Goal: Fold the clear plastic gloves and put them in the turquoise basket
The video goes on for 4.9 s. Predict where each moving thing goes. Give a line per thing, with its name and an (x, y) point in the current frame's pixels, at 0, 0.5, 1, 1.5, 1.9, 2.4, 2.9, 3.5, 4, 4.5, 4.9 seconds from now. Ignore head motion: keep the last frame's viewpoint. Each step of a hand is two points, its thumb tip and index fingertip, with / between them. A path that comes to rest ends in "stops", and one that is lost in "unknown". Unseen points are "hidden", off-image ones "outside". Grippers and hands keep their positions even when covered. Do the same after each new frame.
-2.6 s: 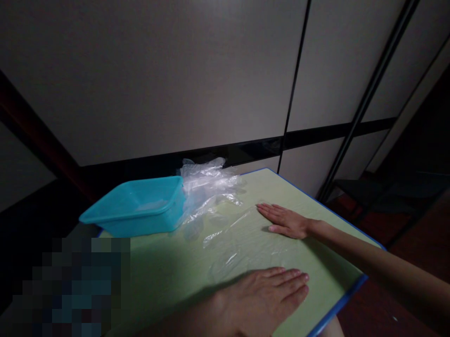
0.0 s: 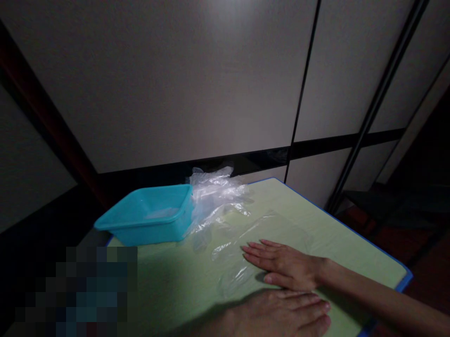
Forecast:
clear plastic glove: (264, 256) (264, 252) (266, 253) (265, 257) (266, 256) (267, 257) (279, 274) (282, 247) (268, 248) (270, 256) (277, 267)
left hand: outside/(327, 322) outside/(324, 323) outside/(330, 322) outside/(337, 326) outside outside/(344, 322) (273, 240)/(288, 239) (254, 226)/(301, 248) (245, 224)/(268, 240) (243, 223)/(275, 248) (258, 242)/(299, 288)
right hand: (266, 285)/(243, 258) (273, 233)/(260, 217) (282, 203)/(277, 195) (315, 251)/(312, 253) (312, 249)/(315, 252) (314, 251)/(313, 254) (320, 250)/(312, 253) (285, 199)/(274, 192) (279, 211)/(275, 206) (279, 222)/(274, 203) (279, 221)/(275, 203)

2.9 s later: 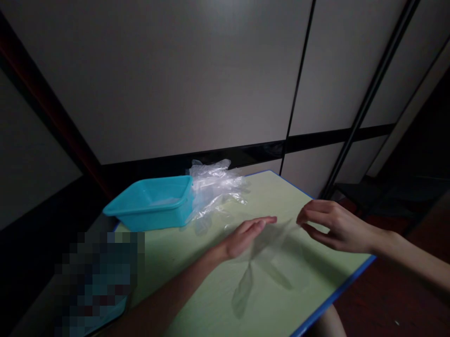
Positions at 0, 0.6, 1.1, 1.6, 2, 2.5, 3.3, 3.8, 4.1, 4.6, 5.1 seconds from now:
clear plastic glove: (271, 248) (274, 227) (263, 231) (264, 237) (270, 246) (264, 243) (264, 246) (263, 249) (263, 249) (260, 247) (258, 244)
left hand: (266, 221)/(280, 221) (249, 210)/(290, 226) (241, 210)/(262, 223) (240, 209)/(268, 230) (254, 224)/(288, 261) (284, 279)/(304, 275) (240, 228)/(237, 214) (242, 229)/(236, 213) (242, 228)/(236, 211) (243, 225)/(236, 208) (240, 220)/(234, 203)
right hand: (305, 227)/(299, 231) (277, 186)/(268, 180) (273, 199)/(270, 195) (273, 209)/(268, 193) (272, 208)/(270, 193) (274, 208)/(272, 193) (243, 236)/(233, 217) (258, 216)/(254, 203) (262, 211)/(260, 199) (266, 207)/(265, 196) (268, 204)/(267, 194)

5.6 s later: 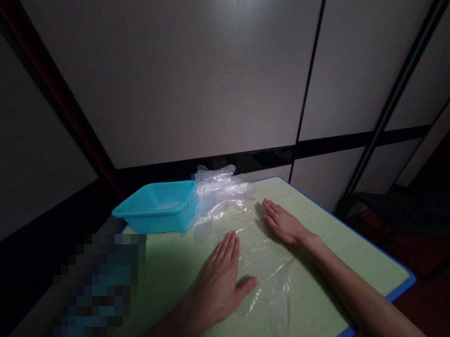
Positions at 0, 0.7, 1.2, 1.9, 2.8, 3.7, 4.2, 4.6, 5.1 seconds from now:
left hand: (253, 281)/(239, 241) (250, 298)/(236, 245) (254, 298)/(233, 245) (264, 312)/(258, 245) outside/(315, 336) outside outside outside (265, 290)/(256, 246)
right hand: (264, 218)/(263, 203) (234, 268)/(225, 238) (250, 256)/(241, 232) (278, 232)/(269, 216) (281, 227)/(272, 212) unknown

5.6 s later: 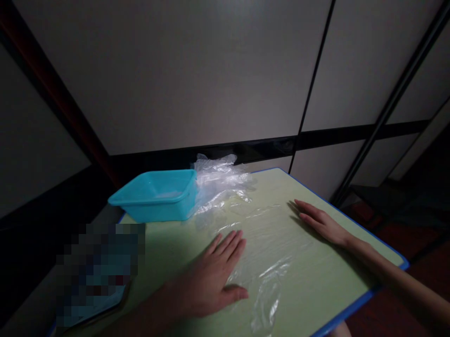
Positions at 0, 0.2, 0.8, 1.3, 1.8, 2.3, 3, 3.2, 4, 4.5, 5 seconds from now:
clear plastic glove: (264, 249) (261, 249) (258, 250) (258, 250) (263, 255) (261, 252) (264, 253) (263, 252) (261, 254) (262, 247) (260, 239)
left hand: (246, 296)/(248, 243) (234, 227)/(232, 209) (235, 201)/(233, 200) (233, 204)/(237, 207) (244, 236)/(250, 238) (254, 244)/(253, 219) (255, 243)/(251, 220) (255, 241)/(248, 217) (243, 239)/(237, 214) (243, 238)/(238, 212) (270, 321)/(267, 305)
right hand: (300, 215)/(293, 202) (289, 205)/(285, 202) (279, 198)/(278, 199) (283, 193)/(278, 196) (280, 196)/(274, 201) (259, 236)/(246, 214) (281, 218)/(276, 201) (282, 218)/(275, 203) (284, 219)/(275, 206) (282, 213)/(276, 203) (281, 210)/(275, 198)

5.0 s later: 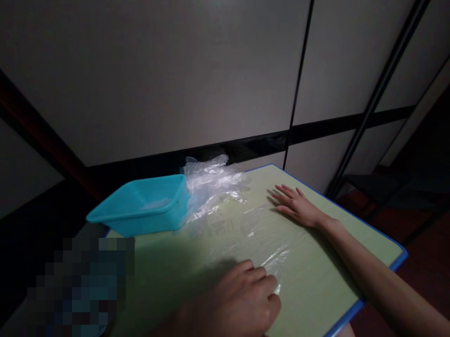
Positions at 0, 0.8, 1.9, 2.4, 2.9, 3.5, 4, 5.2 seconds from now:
clear plastic glove: (257, 243) (256, 240) (253, 235) (252, 234) (252, 234) (254, 234) (254, 238) (258, 265)
left hand: (271, 335)/(268, 318) (243, 247)/(246, 254) (279, 295)/(277, 254) (273, 291)/(262, 247) (272, 291)/(265, 248) (271, 290)/(264, 248) (262, 273)/(256, 233) (267, 281)/(269, 247)
right hand: (277, 210)/(271, 198) (277, 209)/(272, 199) (277, 209)/(270, 199) (282, 309)/(263, 252) (282, 311)/(267, 253) (317, 264)/(306, 230) (309, 260)/(293, 230) (289, 298)/(266, 255)

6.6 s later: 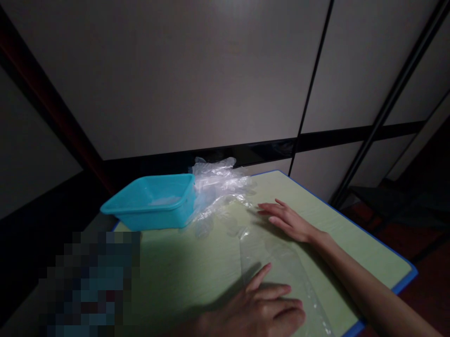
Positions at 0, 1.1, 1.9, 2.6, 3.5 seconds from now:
left hand: (294, 332)/(306, 320) outside/(309, 326) outside/(311, 327) outside/(310, 329) unknown
right hand: (268, 220)/(257, 211) (257, 231)/(249, 205) (281, 195)/(268, 217) (299, 184)/(285, 191) (290, 187)/(276, 194)

